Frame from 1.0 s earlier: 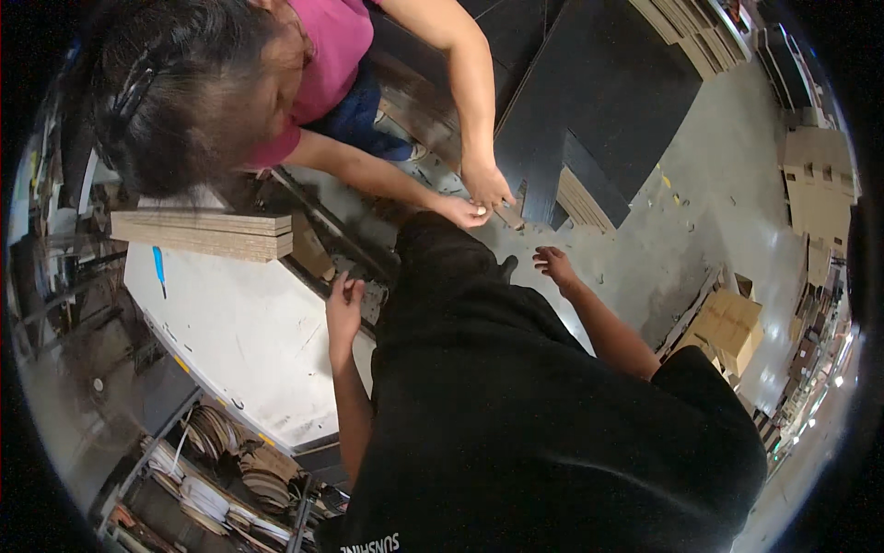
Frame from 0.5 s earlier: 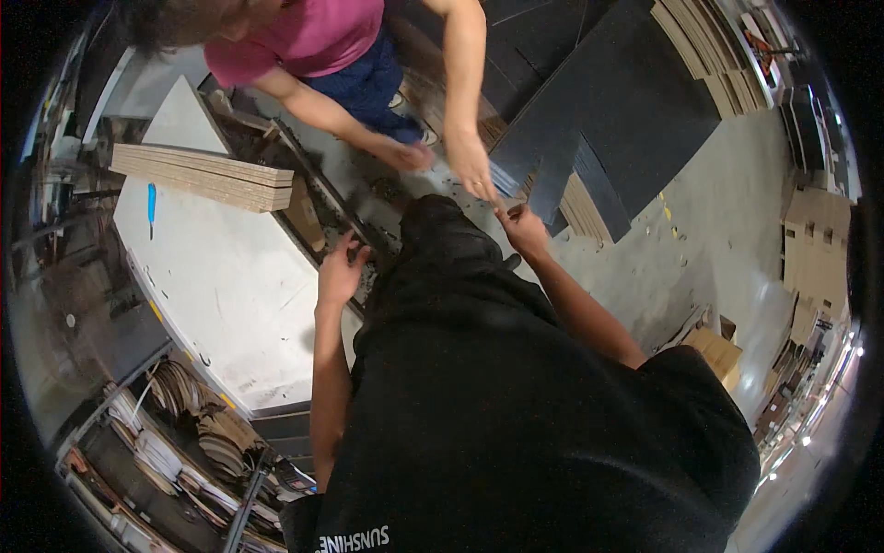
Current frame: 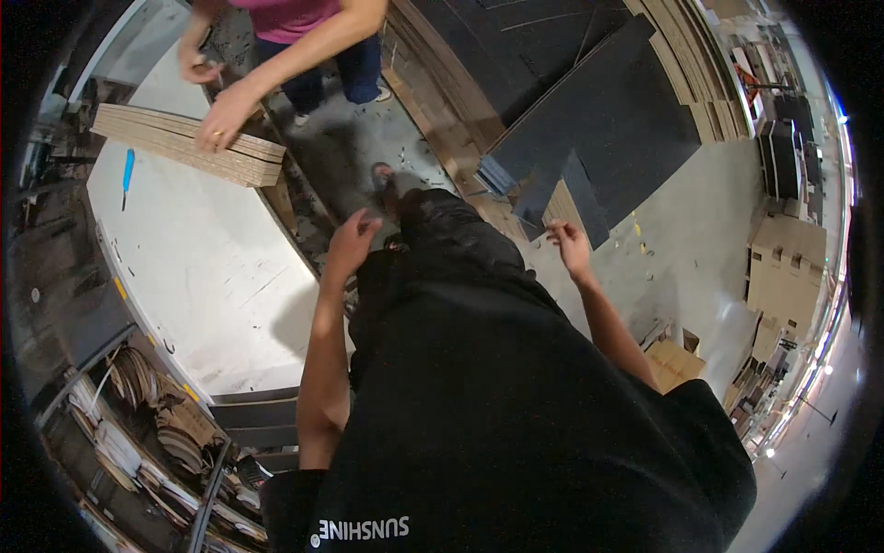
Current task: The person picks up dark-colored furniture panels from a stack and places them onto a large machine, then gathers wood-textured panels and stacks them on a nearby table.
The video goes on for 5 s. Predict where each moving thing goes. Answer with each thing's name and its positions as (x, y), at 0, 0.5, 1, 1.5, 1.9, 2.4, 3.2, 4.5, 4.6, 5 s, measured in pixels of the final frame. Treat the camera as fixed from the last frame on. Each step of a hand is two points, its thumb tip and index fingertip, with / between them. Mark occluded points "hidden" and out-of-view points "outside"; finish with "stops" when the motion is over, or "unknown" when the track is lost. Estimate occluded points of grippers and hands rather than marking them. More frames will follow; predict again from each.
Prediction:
left hand: (378, 220)/(362, 209) (503, 133)/(489, 134) (497, 151)/(494, 164) (399, 165)/(405, 169) (450, 179)/(444, 171) (492, 204)/(487, 199) (497, 212)/(497, 210) (491, 221)/(478, 218) (486, 217)/(477, 214) (491, 225)/(486, 225)
right hand: (549, 225)/(546, 226) (558, 155)/(514, 166) (539, 193)/(517, 192) (510, 208)/(516, 217) (528, 218)/(533, 221) (496, 180)/(479, 159) (498, 179)/(493, 179) (470, 201)/(465, 187) (467, 206)/(463, 191) (470, 203)/(468, 194)

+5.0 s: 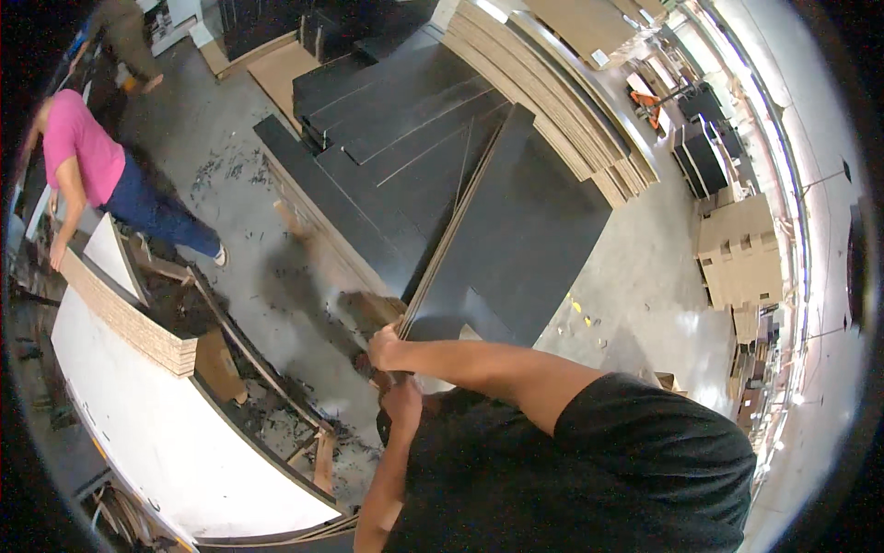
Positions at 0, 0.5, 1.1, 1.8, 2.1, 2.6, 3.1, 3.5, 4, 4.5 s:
bundle of long dark furniture panels: (472, 218) (472, 218) (461, 240) (467, 245) (475, 242) (476, 248) (465, 250) (504, 263) (539, 290) (555, 295)
left hand: (412, 379)/(408, 380) (382, 389)/(373, 389) (392, 340)/(379, 344) (427, 333)/(403, 337) (446, 335)/(410, 341) (452, 350)/(412, 344) (444, 368)/(407, 364) (426, 439)/(406, 432) (418, 414)/(402, 407) (478, 395)/(454, 383)
right hand: (386, 366)/(384, 355) (350, 350)/(348, 335) (498, 267)/(481, 270) (467, 247)/(449, 260) (471, 244)/(452, 256) (482, 254)/(467, 263) (496, 230)/(470, 235) (510, 296)/(496, 295) (537, 304)/(525, 303) (571, 285)/(556, 285)

